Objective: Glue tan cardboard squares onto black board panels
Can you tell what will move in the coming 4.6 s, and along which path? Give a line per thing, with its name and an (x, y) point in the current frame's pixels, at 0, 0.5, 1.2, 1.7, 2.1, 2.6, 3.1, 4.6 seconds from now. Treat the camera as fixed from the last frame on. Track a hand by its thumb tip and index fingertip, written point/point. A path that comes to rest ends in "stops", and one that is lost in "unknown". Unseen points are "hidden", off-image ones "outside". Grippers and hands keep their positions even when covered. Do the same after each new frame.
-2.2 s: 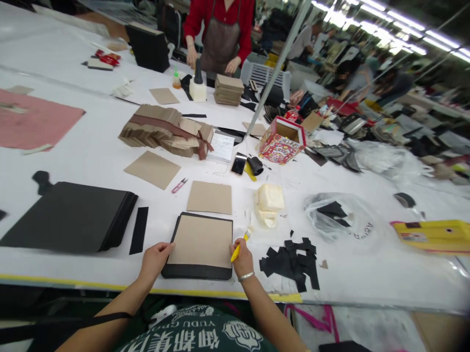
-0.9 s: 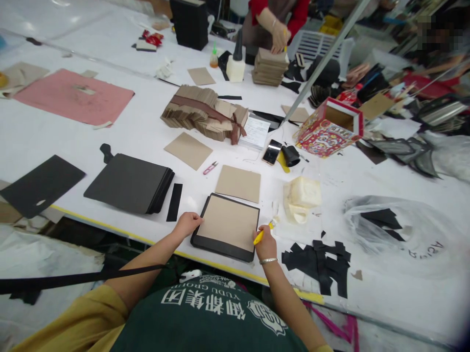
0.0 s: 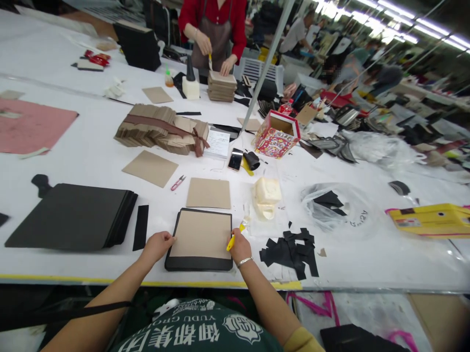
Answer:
yellow-handled glue brush: (235, 237) (213, 218) (240, 224) (278, 261) (279, 255) (263, 255) (249, 230) (235, 219)
black fabric strip: hidden hidden hidden hidden (270, 258) (245, 259) (207, 234) (206, 217)
left hand: (175, 237)/(171, 243) (198, 254)/(205, 240) (197, 254)/(204, 241) (200, 256)/(205, 239) (201, 256)/(204, 240) (228, 259)/(231, 232) (193, 239)/(192, 240) (187, 212)/(181, 218)
right hand: (230, 238)/(232, 234) (215, 215)/(211, 215) (236, 221)/(234, 222) (268, 264)/(268, 258) (275, 261)/(272, 257) (249, 259)/(256, 249) (239, 229)/(244, 224) (229, 222)/(231, 216)

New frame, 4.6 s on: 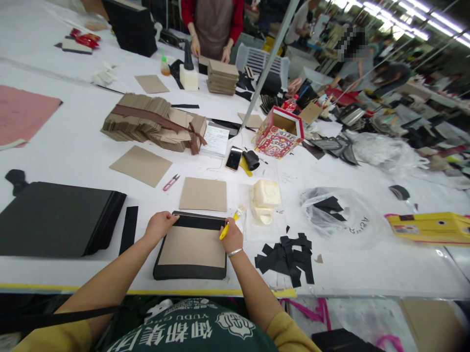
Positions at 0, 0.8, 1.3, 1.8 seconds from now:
yellow-handled glue brush: (230, 225) (216, 238) (213, 245) (225, 254)
black board panel: (48, 217) (48, 219) (38, 213) (182, 247)
left hand: (178, 216)/(171, 223) (86, 220)/(66, 204) outside (149, 253)/(151, 251)
right hand: (224, 227)/(226, 221) (209, 241)/(208, 229) (205, 247)/(205, 236) (214, 254)/(220, 245)

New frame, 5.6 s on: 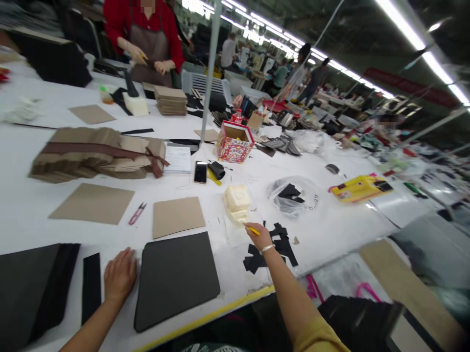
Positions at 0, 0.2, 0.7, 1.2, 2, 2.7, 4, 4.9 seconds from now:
yellow-handled glue brush: (250, 228) (259, 225) (190, 207) (174, 248) (154, 276) (210, 239) (200, 209) (199, 211)
left hand: (134, 261)/(135, 251) (123, 249)/(126, 242) (146, 220)/(151, 219) (180, 312)/(190, 298) (182, 319)/(190, 299) (184, 319)/(191, 300) (161, 216)/(158, 215) unknown
right hand: (246, 226)/(245, 224) (256, 221)/(254, 225) (190, 203)/(188, 205) (168, 248)/(170, 250) (149, 278)/(147, 279) (206, 237)/(207, 240) (200, 217)/(197, 213) (198, 218)/(196, 215)

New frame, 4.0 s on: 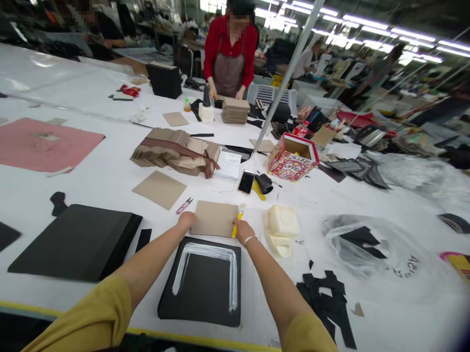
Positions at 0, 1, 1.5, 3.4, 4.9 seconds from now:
yellow-handled glue brush: (237, 221) (236, 223) (247, 222) (280, 300) (264, 266)
tan cardboard square: (214, 219) (216, 216) (220, 215) (222, 245) (213, 258)
right hand: (236, 230)/(234, 225) (234, 230)/(232, 226) (240, 225)/(243, 221) (247, 290)/(248, 291) (250, 264)/(256, 261)

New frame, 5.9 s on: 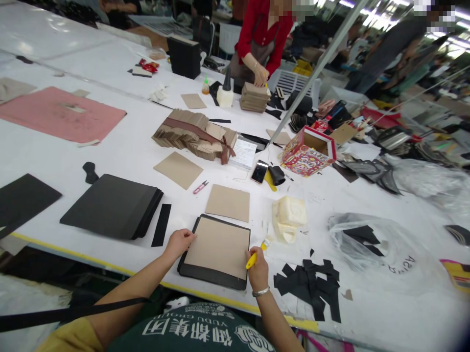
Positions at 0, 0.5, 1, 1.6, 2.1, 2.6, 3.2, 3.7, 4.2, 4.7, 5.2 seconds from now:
yellow-handled glue brush: (256, 254) (256, 254) (255, 251) (253, 251) (252, 250) (247, 240) (257, 241) (281, 268) (305, 296) (278, 279) (272, 256)
black fabric strip: hidden hidden hidden hidden hidden hidden hidden hidden (289, 289) (256, 275) (235, 246)
left hand: (197, 235)/(194, 240) (199, 235)/(194, 240) (199, 237)/(193, 241) (196, 238)/(191, 241) (197, 238)/(191, 241) (217, 268)/(224, 256) (216, 268)/(222, 256) (230, 270)/(227, 254) (234, 269)/(234, 253) (256, 282)/(251, 283) (215, 245)/(212, 247)
right hand: (248, 252)/(250, 253) (250, 252)/(251, 251) (248, 252)/(249, 248) (246, 252)/(247, 249) (247, 253)/(248, 251) (249, 238)/(243, 235) (254, 237)/(252, 239) unknown

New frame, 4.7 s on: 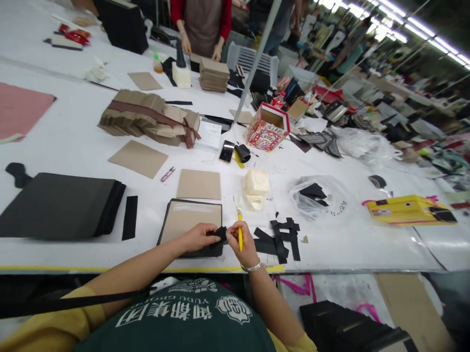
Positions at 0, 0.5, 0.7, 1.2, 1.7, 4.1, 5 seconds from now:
yellow-handled glue brush: (240, 232) (237, 217) (229, 214) (224, 207) (224, 206) hidden (223, 207)
black fabric strip: (222, 234) (204, 217) (198, 211) (196, 206) (195, 207) hidden hidden
black board panel: (57, 204) (57, 204) (57, 204) (57, 204) (57, 204) (178, 226) (188, 228)
left hand: (222, 239)/(219, 241) (184, 219)/(183, 223) (178, 209)/(173, 216) (173, 205)/(171, 212) (174, 205)/(171, 212) (141, 229)/(144, 231) (188, 256)/(198, 244)
right hand: (228, 236)/(232, 230) (229, 215)/(232, 213) (222, 213)/(225, 211) (217, 208)/(219, 205) (217, 208)/(220, 206) unknown

